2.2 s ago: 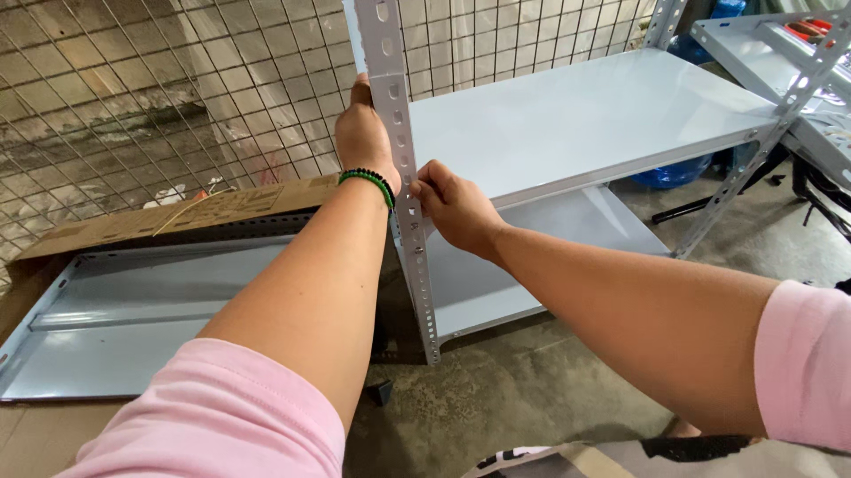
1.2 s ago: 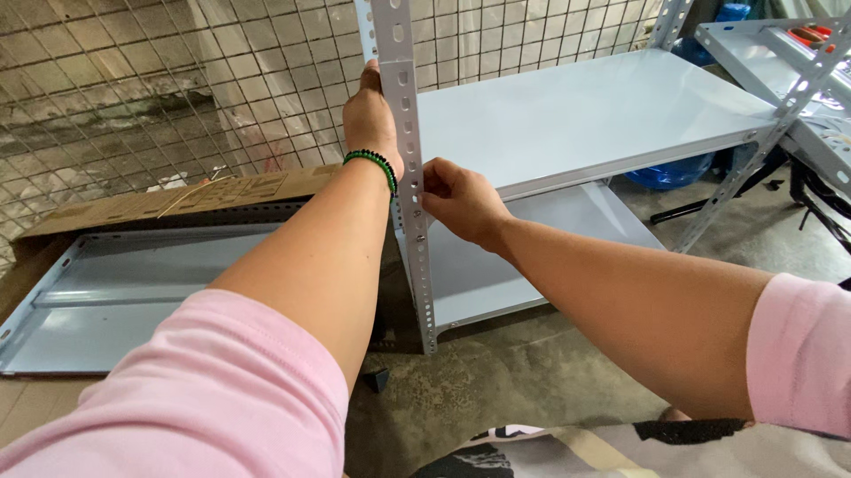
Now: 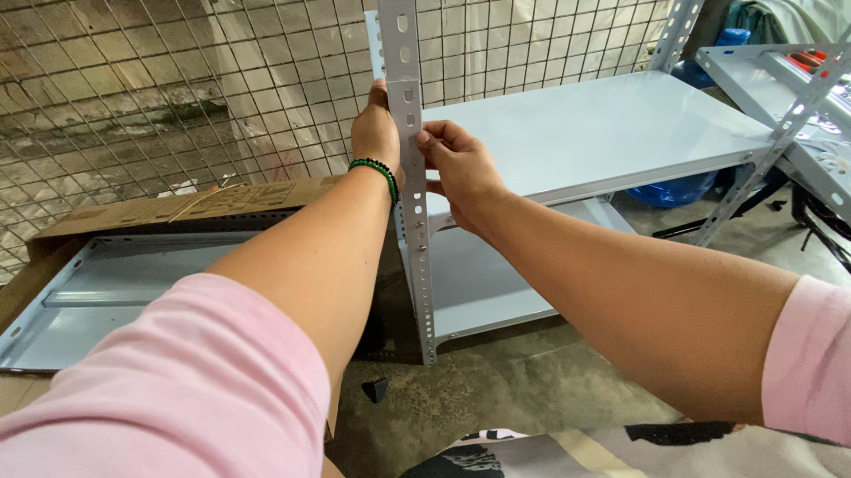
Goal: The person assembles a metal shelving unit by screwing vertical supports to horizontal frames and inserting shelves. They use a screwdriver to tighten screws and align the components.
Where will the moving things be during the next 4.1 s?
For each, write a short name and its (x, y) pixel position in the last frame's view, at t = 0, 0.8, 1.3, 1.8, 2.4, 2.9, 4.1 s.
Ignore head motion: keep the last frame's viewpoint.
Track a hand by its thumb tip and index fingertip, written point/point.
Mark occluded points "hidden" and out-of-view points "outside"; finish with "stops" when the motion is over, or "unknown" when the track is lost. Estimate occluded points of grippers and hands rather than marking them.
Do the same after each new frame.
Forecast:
slotted metal angle post: (400, 53) (553, 92) (640, 144) (611, 149) (579, 165) stops
metal shelving unit: (569, 197) (569, 197) (569, 197) (569, 197) (569, 197) (569, 197) (466, 267)
left hand: (377, 81)/(406, 100) (532, 181)/(507, 127) (538, 192)/(534, 151) (515, 182)/(500, 145) (450, 306)/(485, 277) (432, 313)/(409, 297) (383, 310)/(368, 300)
right hand: (420, 134)/(412, 138) (517, 194)/(517, 179) (486, 211)/(480, 214) (522, 195)/(513, 196) (535, 250)/(517, 205) (486, 349)/(469, 304) (475, 346)/(451, 317)

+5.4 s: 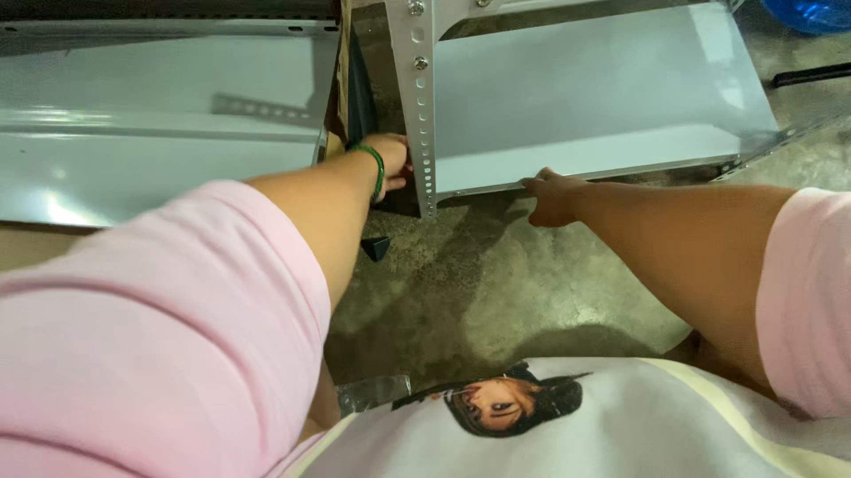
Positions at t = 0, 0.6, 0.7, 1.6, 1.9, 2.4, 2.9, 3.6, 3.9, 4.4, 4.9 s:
metal shelving unit: (578, 73) (573, 70) (581, 68) (555, 81) (572, 84) (580, 63) (576, 54) (589, 53) (594, 66) (592, 69) (586, 57)
left hand: (406, 147)/(415, 147) (405, 162)/(411, 159) (405, 154)/(411, 153) (361, 83)/(375, 96) (382, 115)/(401, 130) (437, 143)/(443, 161) (447, 156)/(459, 151) (417, 21)/(442, 33) outside (441, 123)/(445, 142) (449, 193)/(450, 195)
right hand: (537, 223)/(526, 181) (540, 183)/(553, 166) (537, 178)/(550, 161) (614, 141)/(617, 163) (570, 162)/(579, 169) (561, 141)/(552, 144) (506, 192)/(503, 173) (465, 190)/(451, 168) (478, 222)/(462, 196) (591, 128)/(566, 137) (477, 213)/(486, 216)

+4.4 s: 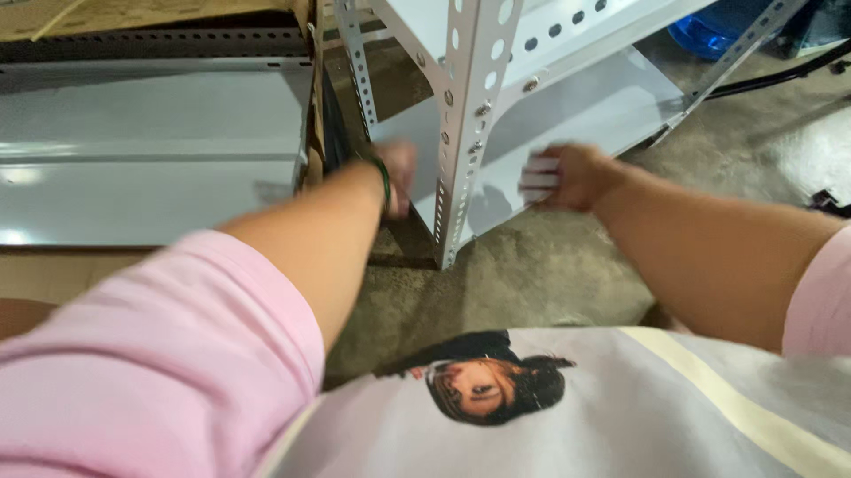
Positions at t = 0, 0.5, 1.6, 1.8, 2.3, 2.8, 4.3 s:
metal shelving unit: (539, 100) (532, 89) (511, 108) (509, 113) (517, 126) (514, 135) (520, 86)
left hand: (408, 157)/(413, 174) (422, 221)/(422, 223) (383, 157)/(353, 172) (379, 157)/(348, 169) (383, 167)/(355, 176) (363, 171)/(337, 177) (407, 180)/(355, 153)
right hand: (544, 152)/(523, 161) (449, 238)/(458, 240) (542, 167)/(540, 173) (548, 169)/(544, 174) (549, 175)/(544, 191) (540, 200)/(530, 209) (486, 184)/(493, 126)

